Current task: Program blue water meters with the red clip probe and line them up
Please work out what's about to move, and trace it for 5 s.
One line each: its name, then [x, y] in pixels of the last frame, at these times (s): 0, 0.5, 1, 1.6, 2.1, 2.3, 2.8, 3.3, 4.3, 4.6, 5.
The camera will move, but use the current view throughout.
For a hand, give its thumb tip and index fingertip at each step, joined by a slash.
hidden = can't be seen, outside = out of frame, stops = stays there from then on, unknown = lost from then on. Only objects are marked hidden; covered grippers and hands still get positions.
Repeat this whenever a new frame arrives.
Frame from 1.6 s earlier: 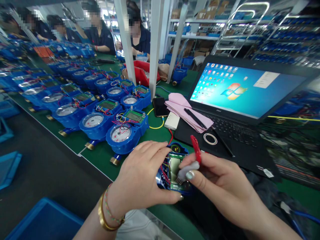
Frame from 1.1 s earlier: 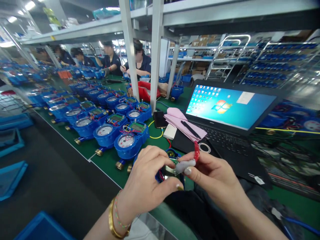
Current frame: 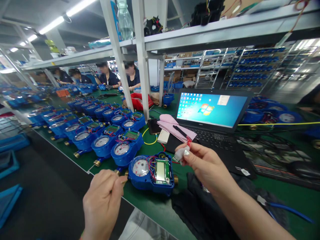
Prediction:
red-wired clip probe with grey pin head: [182, 152] [188, 213] [206, 185] [208, 182] [210, 185] [212, 187] [213, 190] stops
purple lighter: [201, 170] [201, 170] [218, 165] [239, 173] [242, 184] [238, 190] [232, 195] [231, 193] [231, 193] [231, 194] [235, 196]
left hand: [125, 177]/[125, 191] [192, 228]/[200, 221] [209, 186]/[210, 196] [211, 183]/[208, 192] [215, 186]/[209, 196] [214, 185]/[210, 198] [214, 187]/[211, 201] stops
right hand: [182, 151]/[177, 152] [196, 184]/[196, 191] [213, 170]/[214, 169] [242, 178]/[242, 172] [234, 184]/[232, 184] [226, 191]/[236, 193] [225, 195]/[231, 200] [224, 192]/[229, 199] [224, 192]/[229, 199] [224, 194]/[230, 201] [223, 196]/[231, 198]

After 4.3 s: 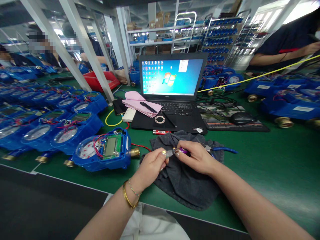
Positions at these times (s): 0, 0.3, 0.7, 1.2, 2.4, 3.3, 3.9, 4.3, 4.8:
red-wired clip probe with grey pin head: [169, 154] [169, 154] [169, 153] [170, 154] [168, 153] [182, 169] [180, 166] [181, 164] [180, 163]
purple lighter: [182, 151] [183, 152] [186, 153] [190, 144] hidden [187, 138] stops
left hand: [168, 152]/[167, 163] [168, 152]/[167, 163] [167, 151]/[167, 163] [168, 153]/[168, 164] [166, 151]/[167, 163] [173, 165]/[183, 161] [174, 170]/[167, 150] [180, 176]/[170, 168] [172, 171]/[172, 171]

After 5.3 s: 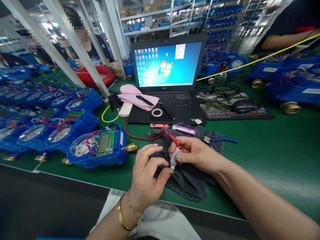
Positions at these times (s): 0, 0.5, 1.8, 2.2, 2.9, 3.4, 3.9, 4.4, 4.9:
red-wired clip probe with grey pin head: [175, 157] [174, 155] hidden [95, 151] [99, 153] [97, 153] stops
blue water meter with open LCD board: [98, 146] [98, 146] [98, 146] [96, 153] [96, 151] stops
left hand: [169, 167]/[168, 165] [162, 165]/[167, 166] [103, 162]/[84, 144] [107, 168]/[92, 149] [105, 167]/[93, 148] [106, 167]/[94, 148] [105, 165]/[94, 147] stops

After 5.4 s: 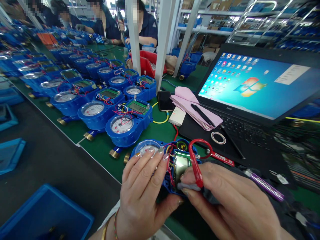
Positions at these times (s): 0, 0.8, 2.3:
red-wired clip probe with grey pin head: [191, 186] [190, 186] [210, 134]
right hand: [191, 189]/[185, 188] [189, 190]/[185, 187] [215, 139]/[208, 139]

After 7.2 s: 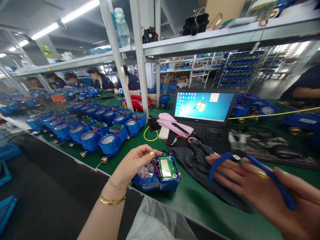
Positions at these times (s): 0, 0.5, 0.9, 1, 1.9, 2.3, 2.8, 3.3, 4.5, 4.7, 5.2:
red-wired clip probe with grey pin head: [174, 141] [174, 141] [174, 141] [174, 141] [174, 141] [172, 141] [176, 147] [184, 158] [166, 169] stops
blue water meter with open LCD board: [156, 172] [155, 172] [155, 172] [155, 172] [155, 172] [155, 172] [156, 171] [147, 177] [157, 171] stops
blue-handled cutting pliers: hidden [174, 169] [171, 166] [173, 166] [263, 181] stops
left hand: [156, 153]/[155, 156] [157, 157]/[154, 160] [156, 158]/[152, 160] [156, 158]/[152, 162] [134, 145]/[136, 153] [137, 158]/[135, 149] [165, 168]/[158, 156] [179, 168]/[180, 174] [172, 189]/[159, 161] [172, 189]/[160, 161] [174, 187]/[160, 161]

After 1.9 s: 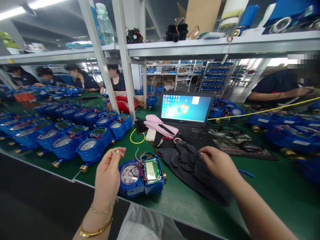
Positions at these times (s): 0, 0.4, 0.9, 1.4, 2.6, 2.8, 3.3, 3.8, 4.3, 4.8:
red-wired clip probe with grey pin head: [161, 143] [159, 144] [162, 149] [168, 161] [150, 173] [149, 174] [150, 175] stops
blue water meter with open LCD board: [142, 175] [142, 175] [142, 176] [131, 185] [142, 176] stops
left hand: [118, 151]/[120, 159] [121, 165]/[119, 155] [151, 172]/[144, 160] [164, 171]/[165, 177] [158, 194]/[145, 165] [158, 194]/[145, 165] [160, 191]/[146, 165] [158, 191]/[146, 165] stops
right hand: [204, 153]/[200, 154] [167, 145]/[162, 142] unknown

